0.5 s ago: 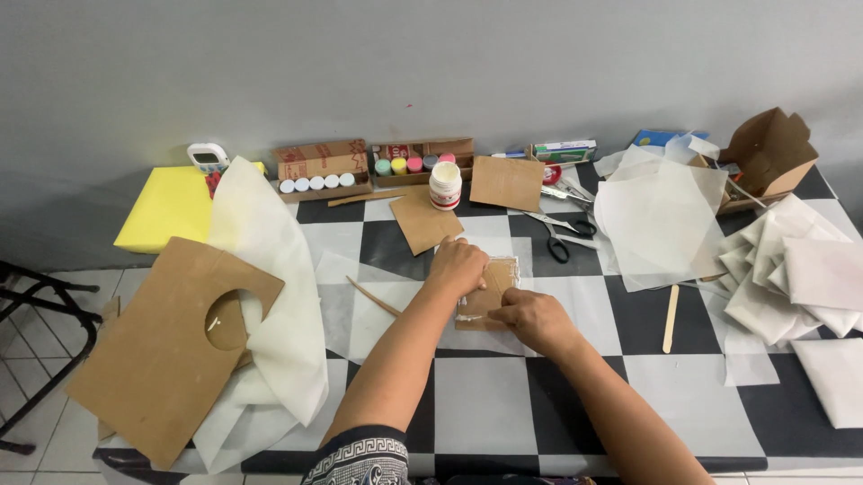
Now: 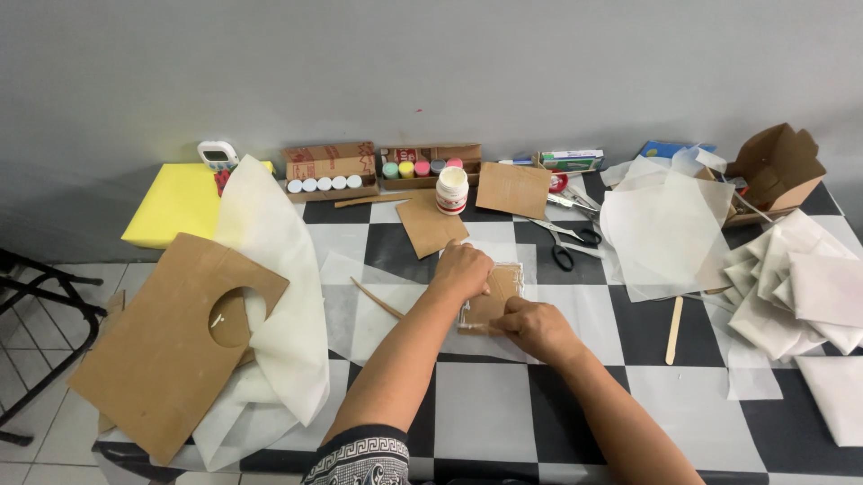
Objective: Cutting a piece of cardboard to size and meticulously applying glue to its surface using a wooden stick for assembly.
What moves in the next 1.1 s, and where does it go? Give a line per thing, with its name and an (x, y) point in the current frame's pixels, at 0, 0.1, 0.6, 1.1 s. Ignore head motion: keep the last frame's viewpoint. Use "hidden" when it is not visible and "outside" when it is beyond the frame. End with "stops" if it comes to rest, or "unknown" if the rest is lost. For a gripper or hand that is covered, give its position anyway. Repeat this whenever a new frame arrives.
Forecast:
wooden glue stick applicator: (481, 327) (486, 310) (485, 318) (485, 322)

